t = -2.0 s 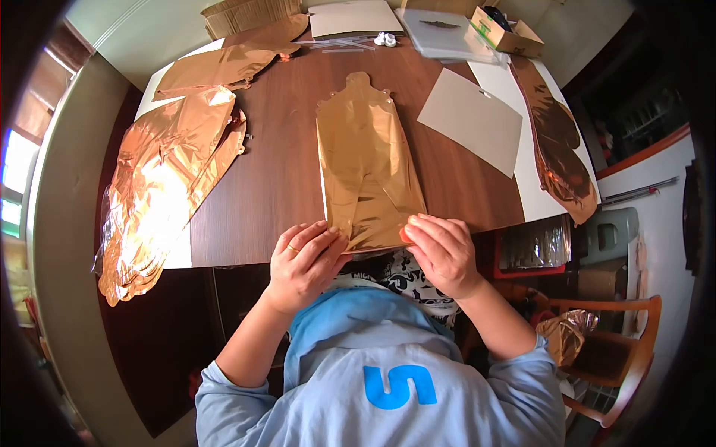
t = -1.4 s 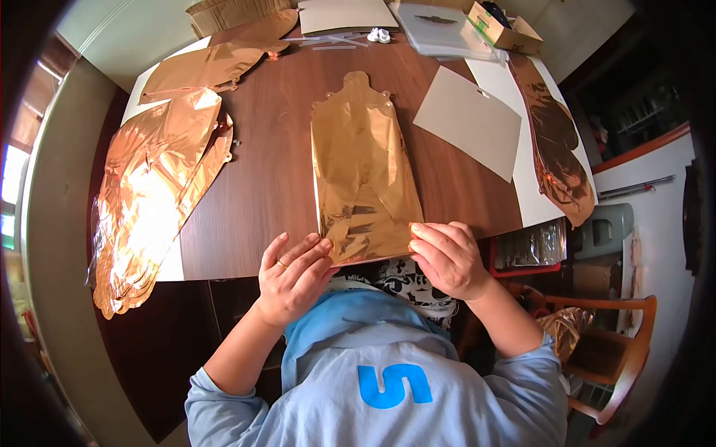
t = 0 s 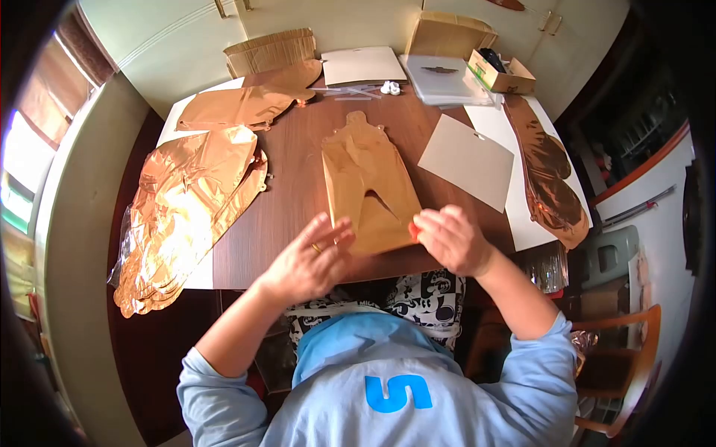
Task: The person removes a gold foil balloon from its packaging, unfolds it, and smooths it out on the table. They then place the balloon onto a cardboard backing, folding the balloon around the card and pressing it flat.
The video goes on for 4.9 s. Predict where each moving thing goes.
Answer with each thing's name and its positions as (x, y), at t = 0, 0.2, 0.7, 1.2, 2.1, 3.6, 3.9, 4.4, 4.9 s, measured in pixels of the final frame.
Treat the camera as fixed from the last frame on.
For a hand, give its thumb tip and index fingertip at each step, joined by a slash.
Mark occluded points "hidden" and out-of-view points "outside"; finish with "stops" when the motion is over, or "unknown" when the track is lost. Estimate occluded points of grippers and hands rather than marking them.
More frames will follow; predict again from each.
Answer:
gold foil balloon: (368, 188) (371, 199) (365, 200) (353, 202) (381, 194) (385, 192) (381, 186) (377, 195) (381, 205)
left hand: (336, 265)/(346, 253) (346, 274)/(354, 262) (346, 283)/(352, 274) (331, 280)/(331, 262) (354, 240)/(365, 221) (368, 238)/(370, 194) (389, 261)/(390, 208) (376, 285)/(379, 234) (362, 271)/(370, 246)
right hand: (424, 241)/(424, 232) (425, 257)/(425, 250) (422, 256)/(422, 249) (356, 304)/(344, 278) (367, 292)/(362, 262) (376, 293)/(363, 261) (393, 283)/(405, 229) (401, 288)/(421, 237) (505, 217)/(508, 211)

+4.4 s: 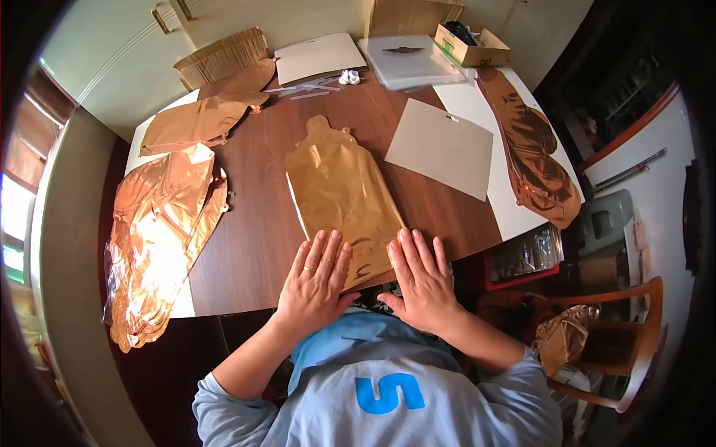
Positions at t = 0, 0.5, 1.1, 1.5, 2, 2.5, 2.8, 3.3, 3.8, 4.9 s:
gold foil balloon: (341, 201) (345, 214) (330, 182) (352, 199) (352, 201) (354, 203) (355, 201) (350, 202) (349, 202) (364, 185)
cardboard backing card: (442, 148) (442, 148) (372, 238) (363, 239) stops
left hand: (352, 296)/(348, 245) (334, 285)/(338, 260) (319, 256)/(323, 220) (345, 277)/(350, 239) (331, 288)/(317, 235) (311, 249)/(313, 225) (319, 245)/(324, 224) (316, 242)/(315, 222) (317, 242)/(316, 223) (366, 247)/(378, 215)
right hand: (379, 297)/(394, 242) (485, 212)/(489, 204) (383, 276)/(372, 247) (407, 268)/(402, 244) (370, 296)/(360, 254) (333, 308)/(320, 265) (332, 311)/(321, 265) (333, 314)/(328, 265) (348, 307)/(364, 251) (330, 317)/(320, 271)

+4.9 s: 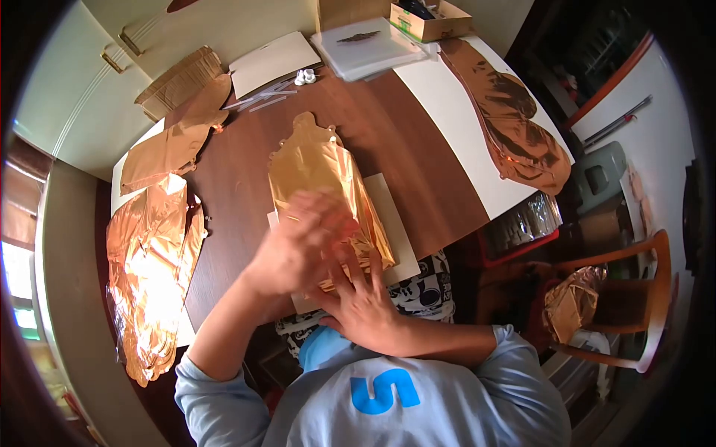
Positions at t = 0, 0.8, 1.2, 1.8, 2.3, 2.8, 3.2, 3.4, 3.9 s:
gold foil balloon: (330, 188) (336, 200) (318, 205) (318, 205) (363, 257) (353, 297) (360, 305) (364, 311) (374, 383)
cardboard backing card: (341, 240) (341, 240) (341, 240) (341, 240) (378, 298) (375, 329) (382, 333) (384, 338) (388, 372)
left hand: (341, 253)/(347, 218) (315, 208)/(310, 159) (317, 266)/(303, 218) (321, 272)/(297, 217) (322, 318)/(291, 261) (317, 318)/(280, 261) (313, 319)/(286, 273) (314, 325)/(301, 291) (324, 388)/(317, 370)
right hand: (323, 323)/(303, 282) (319, 323)/(302, 279) (335, 262)/(335, 211) (345, 240)/(348, 195) (407, 283)/(399, 281) (421, 298)/(403, 291) (411, 280)/(412, 240) (419, 288)/(420, 252) (435, 349)/(435, 340)

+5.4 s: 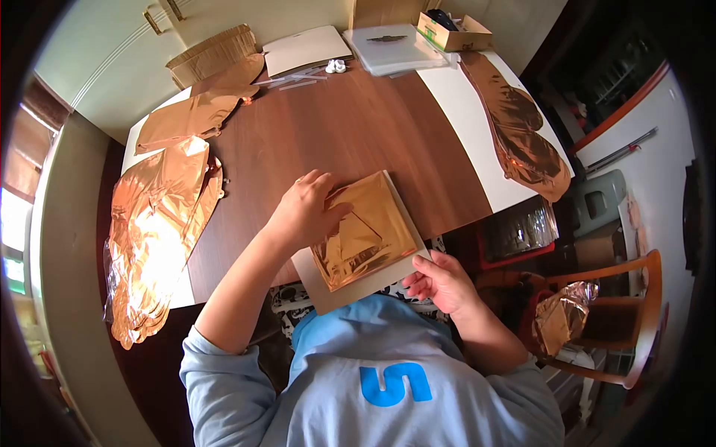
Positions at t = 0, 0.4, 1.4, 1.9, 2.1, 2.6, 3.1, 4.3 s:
gold foil balloon: (362, 230) (353, 233) (344, 246) (344, 243) (346, 243) (350, 230) (345, 232) (328, 236)
cardboard backing card: (362, 246) (356, 248) (346, 258) (349, 253) (350, 253) (356, 241) (350, 243) (337, 248)
left hand: (345, 210)/(340, 183) (334, 211)/(335, 182) (322, 222)/(336, 193) (308, 217)/(306, 205) (309, 219)/(308, 203) (314, 200)/(304, 190) (325, 259)/(310, 208) (314, 255)/(276, 209)
right hand: (417, 255)/(413, 266) (406, 252)/(405, 260) (399, 256)/(388, 263) (390, 261)/(389, 257) (392, 261)/(391, 252) (389, 252)/(392, 249) (444, 238)/(450, 222) (333, 243)/(343, 188)

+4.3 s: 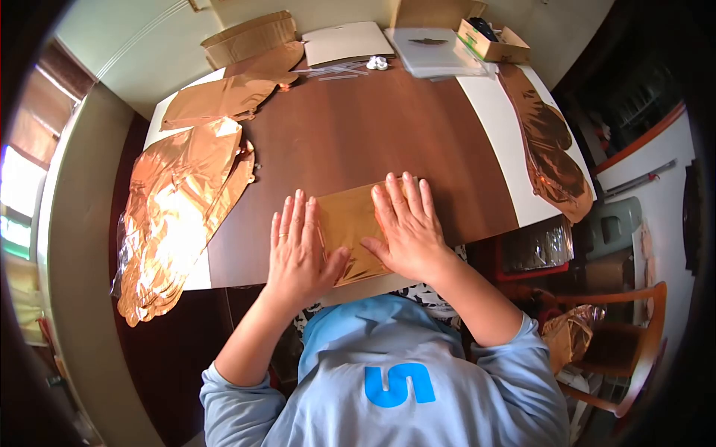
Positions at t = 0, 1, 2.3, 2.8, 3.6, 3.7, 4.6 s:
gold foil balloon: (360, 232) (372, 231) (367, 215) (361, 228) (365, 230) (365, 230) (359, 234)
cardboard backing card: (367, 246) (375, 245) (370, 222) (365, 228) stops
left hand: (345, 250)/(311, 200) (366, 256)/(333, 205) (361, 229)/(330, 188) (304, 215)/(303, 187) (307, 215)/(310, 198) (313, 220)/(310, 197) (362, 250)/(331, 203)
right hand: (364, 241)/(380, 186) (428, 265)/(416, 271) (427, 219)/(447, 217) (359, 205)/(338, 183) (358, 205)/(334, 192) (357, 207)/(333, 192) (348, 204)/(330, 183)

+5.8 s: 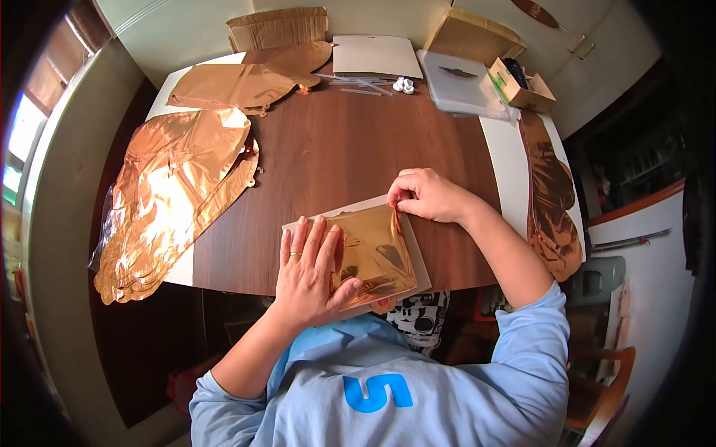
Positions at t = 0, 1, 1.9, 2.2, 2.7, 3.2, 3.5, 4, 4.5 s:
right hand: (400, 207)/(396, 205) (398, 212)/(397, 211) (401, 204)/(408, 206) (383, 239)/(384, 192) (402, 242)/(414, 192) (369, 266)/(378, 212) (379, 259)/(393, 204) (358, 267)/(357, 222) (383, 248)/(388, 198)

